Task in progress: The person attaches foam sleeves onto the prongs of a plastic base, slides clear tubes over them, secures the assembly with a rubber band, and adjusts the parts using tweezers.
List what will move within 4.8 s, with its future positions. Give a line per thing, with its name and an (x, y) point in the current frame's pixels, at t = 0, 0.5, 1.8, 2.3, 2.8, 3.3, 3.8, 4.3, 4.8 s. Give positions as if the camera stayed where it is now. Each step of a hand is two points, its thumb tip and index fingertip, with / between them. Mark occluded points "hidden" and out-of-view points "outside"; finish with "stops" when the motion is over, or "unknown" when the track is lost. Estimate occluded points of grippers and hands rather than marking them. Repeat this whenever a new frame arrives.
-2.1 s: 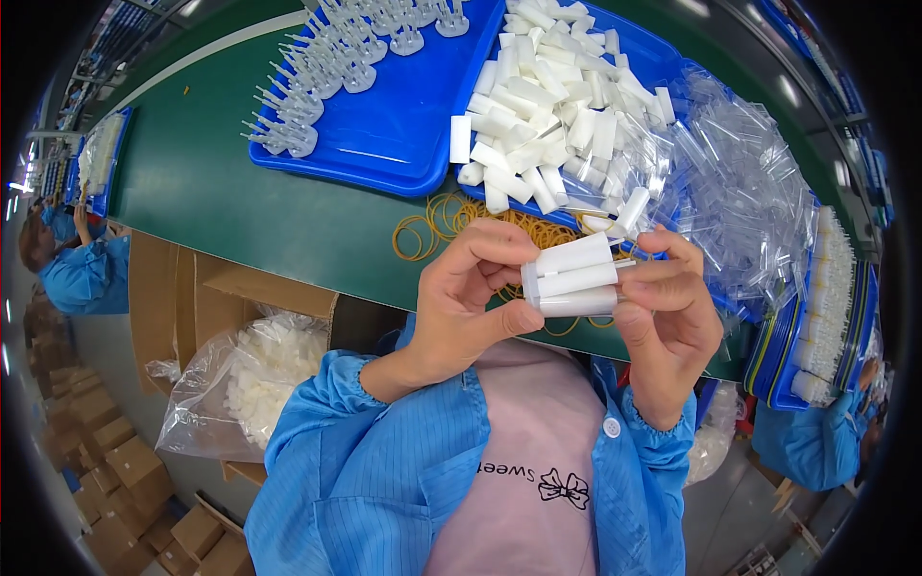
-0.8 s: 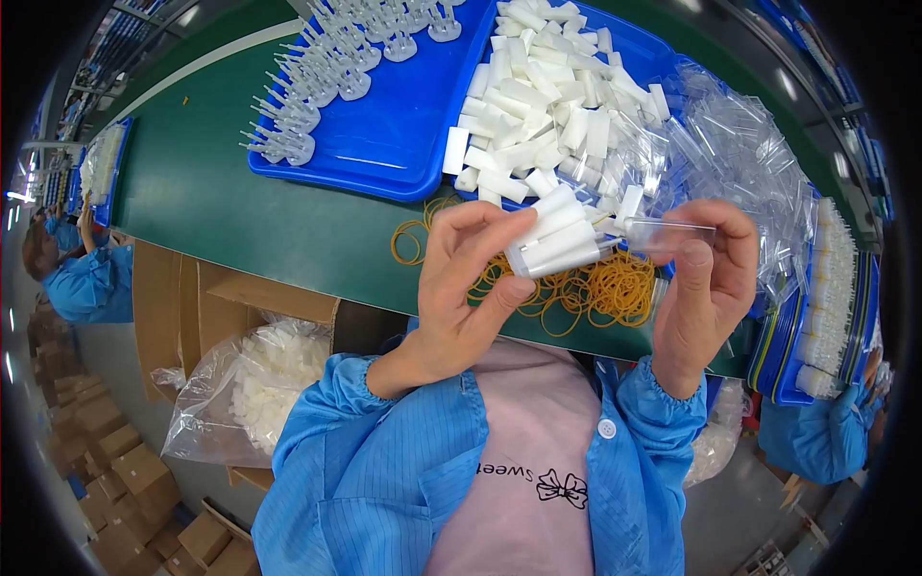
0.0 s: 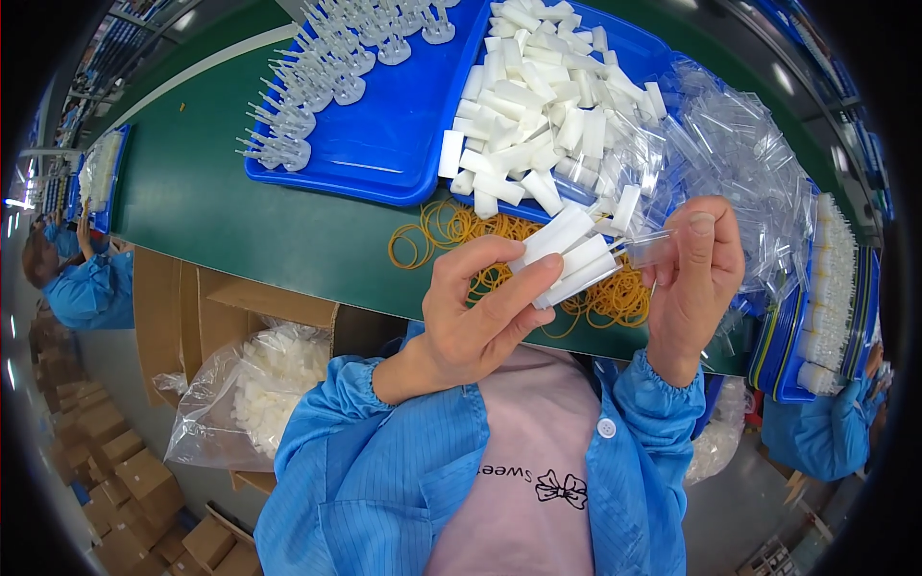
pronged plastic base with white foam sleeves: (565, 259) (566, 260) (588, 233) (573, 227) (564, 247) (555, 240) (482, 183) stops
clear plastic tube: (655, 249) (638, 250) (670, 246) (647, 244) (592, 267) (564, 259) (496, 194) (498, 197) hidden
left hand: (545, 312)/(551, 267) (548, 313)/(555, 269) (557, 278)/(554, 209) (549, 266)/(534, 195) (533, 292)/(520, 222) (522, 282)/(509, 216) (438, 215)/(429, 170) (441, 218)/(429, 170) (434, 206)/(438, 158)
right hand: (696, 210)/(683, 222) (670, 212)/(663, 221) (696, 235)/(684, 192) (671, 254)/(680, 205) (624, 273)/(645, 252) (599, 266)/(610, 238) (586, 190)/(592, 178) (580, 183)/(588, 141) (662, 195)/(661, 188)

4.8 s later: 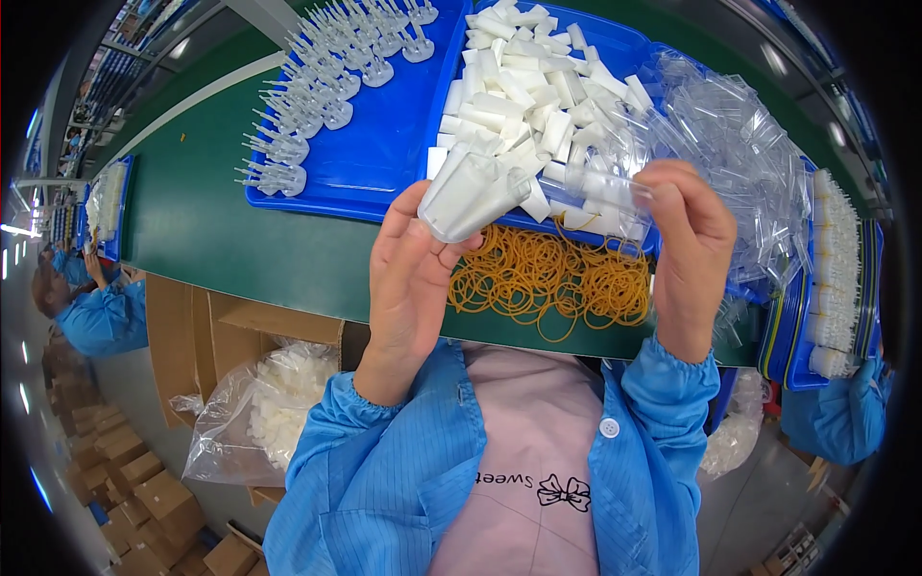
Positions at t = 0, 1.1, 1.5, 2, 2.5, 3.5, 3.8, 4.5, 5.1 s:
pronged plastic base with white foam sleeves: (467, 196) (499, 228) (521, 251) (545, 275) (547, 282) (571, 273) (562, 278) (575, 294) (481, 201)
clear plastic tube: (606, 189) (638, 278) (648, 315) (629, 263) (631, 283) (638, 271) (610, 290) (583, 313) hidden
left hand: (419, 223)/(424, 176) (486, 253)/(470, 186) (515, 287)/(500, 219) (542, 310)/(529, 245) (541, 314)/(545, 263) (525, 289)/(524, 230) (525, 318)/(520, 243) (544, 335)/(541, 262) (447, 243)/(434, 187)
right hand: (644, 191)/(642, 184) (524, 495)/(500, 458) (657, 329)/(680, 272) (639, 274)/(662, 233) (645, 300)/(666, 257) (647, 284)/(672, 248) (643, 290)/(654, 272) (616, 318)/(641, 306) (609, 232)/(613, 203)

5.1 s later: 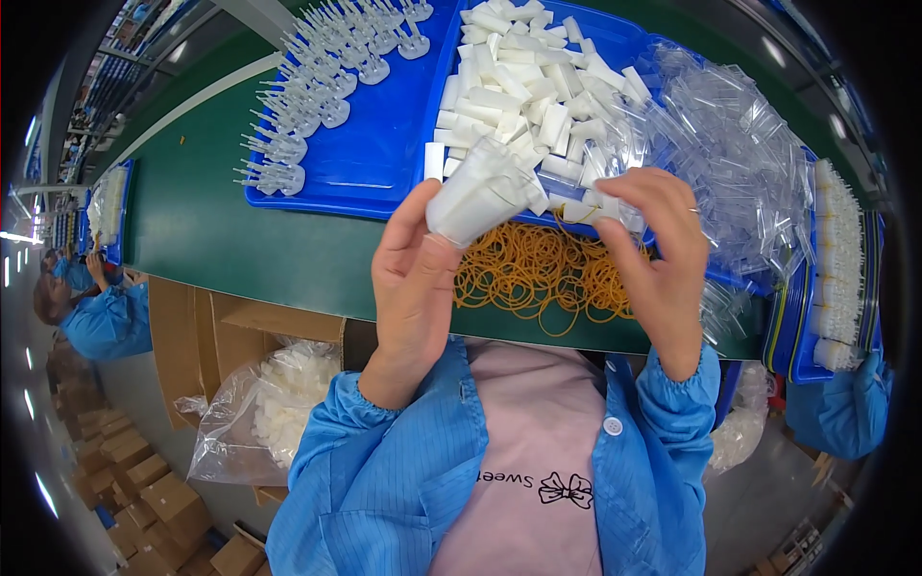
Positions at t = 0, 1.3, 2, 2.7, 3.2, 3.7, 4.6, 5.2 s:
pronged plastic base with white foam sleeves: (478, 194) hidden (482, 201) (478, 198) (473, 201) (485, 211) (559, 273) (576, 305)
clear plastic tube: hidden hidden hidden hidden hidden hidden (685, 257) (660, 320)
right hand: (609, 224)/(613, 194) (581, 208)/(573, 198) (600, 228)/(598, 219) (600, 240)/(606, 223) (606, 236)/(601, 193) (595, 217)/(588, 202) (702, 278)/(718, 234) (670, 343)/(684, 341)

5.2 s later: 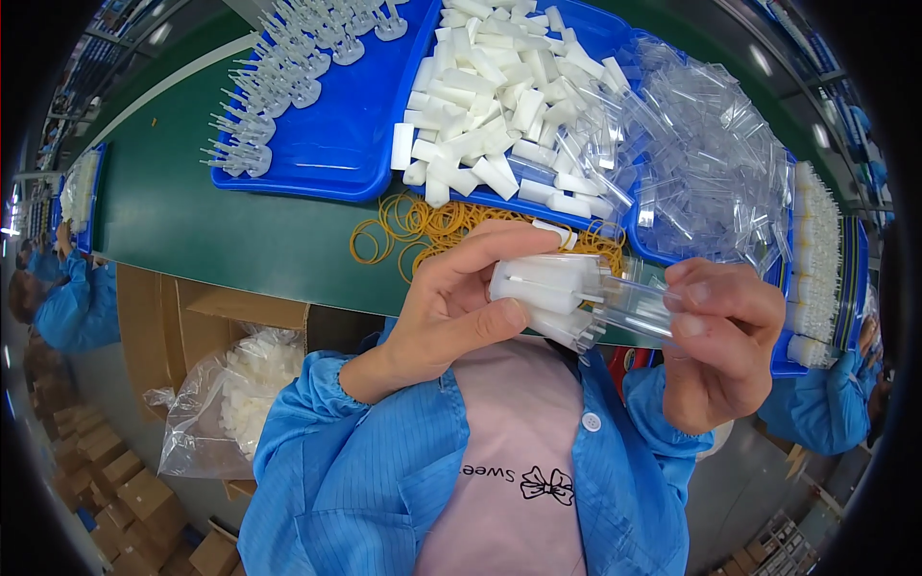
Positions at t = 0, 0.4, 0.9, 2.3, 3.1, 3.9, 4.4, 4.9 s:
pronged plastic base with white foam sleeves: (545, 291) (537, 287) (535, 291) (561, 316) (525, 298) (506, 325) (496, 275) (492, 315)
clear plastic tube: (634, 307) (625, 298) (618, 322) hidden hidden hidden hidden hidden
yellow rubber band: hidden hidden hidden hidden hidden (542, 291) (487, 321) (533, 319)
left hand: (531, 319)/(547, 238) (529, 314)/(543, 239) (532, 320)/(546, 270) (558, 312)/(587, 293) (529, 281)/(565, 275) (536, 369)/(539, 271) (536, 327)/(535, 273) (514, 386)/(529, 253)
right hand: (644, 331)/(660, 329) (598, 335)/(607, 322) (592, 338)/(663, 291) (542, 345)/(588, 238) (529, 350)/(550, 256) (562, 296)/(567, 289) (534, 383)/(531, 370) (612, 349)/(586, 271)

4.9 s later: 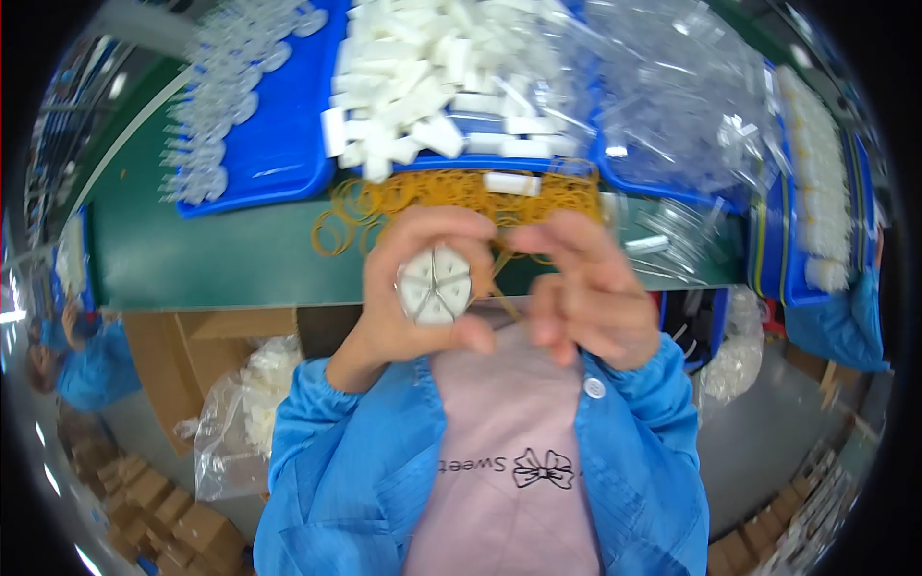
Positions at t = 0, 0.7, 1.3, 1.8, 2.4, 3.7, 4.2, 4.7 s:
pronged plastic base with white foam sleeves: (435, 285) (418, 252) (413, 253) (458, 255) (474, 267) (492, 279) (487, 288) (504, 248)
yellow rubber band: (483, 281) (419, 254) (412, 256) (463, 252) (474, 267) (493, 292) (488, 305) (506, 242)
metal tweezers: hidden hidden (644, 262) (726, 322) (703, 295) (639, 227) (619, 245) hidden
left hand: (468, 359)/(471, 210) (395, 188)/(480, 183) (389, 178)/(452, 217) (415, 235)/(488, 207) (432, 203)/(519, 222) (456, 245)/(528, 231) (444, 259)/(522, 239) (449, 202)/(529, 201)
right hand: (584, 300)/(538, 215) (632, 296)/(636, 283) (652, 265)/(655, 261) (762, 304)/(720, 334) (731, 261)/(697, 297) (646, 234)/(647, 179) (615, 250)/(599, 221) (536, 323)/(565, 209)

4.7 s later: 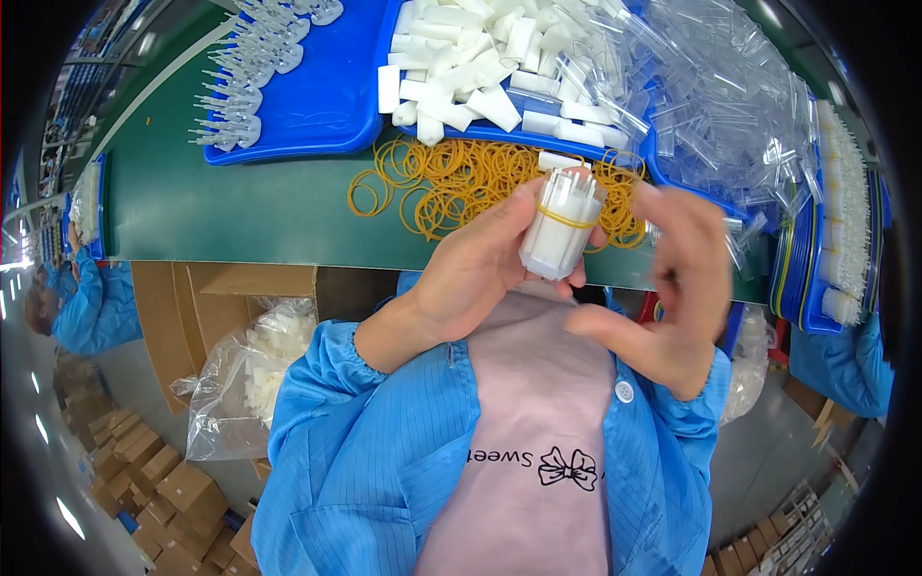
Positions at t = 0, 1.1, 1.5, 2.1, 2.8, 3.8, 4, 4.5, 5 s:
pronged plastic base with white foam sleeves: (560, 226) (567, 229) (552, 232) (566, 246) (562, 239) (550, 256) stops
yellow rubber band: (563, 220) (572, 223) (554, 230) (566, 251) (565, 247) (549, 263) (545, 267) (546, 272) (551, 273)
metal tweezers: hidden (621, 264) (754, 277) (734, 247) (699, 180) (700, 198) (683, 196) (702, 200) (676, 196)
left hand: (514, 170)/(588, 184) (545, 197)/(585, 189) (519, 178)/(589, 196) (537, 188)/(600, 212) (547, 208)/(589, 204) (522, 189)/(580, 218) (526, 195)/(580, 219) (524, 193)/(591, 235) (529, 200)/(581, 226)
right hand: (585, 306)/(637, 193) (561, 270)/(596, 182) (697, 239)/(696, 192) (770, 226)/(712, 236) (695, 165)/(647, 185) (682, 195)/(636, 218) (660, 201)/(623, 231) (693, 194)/(651, 212) (667, 193)/(627, 218)

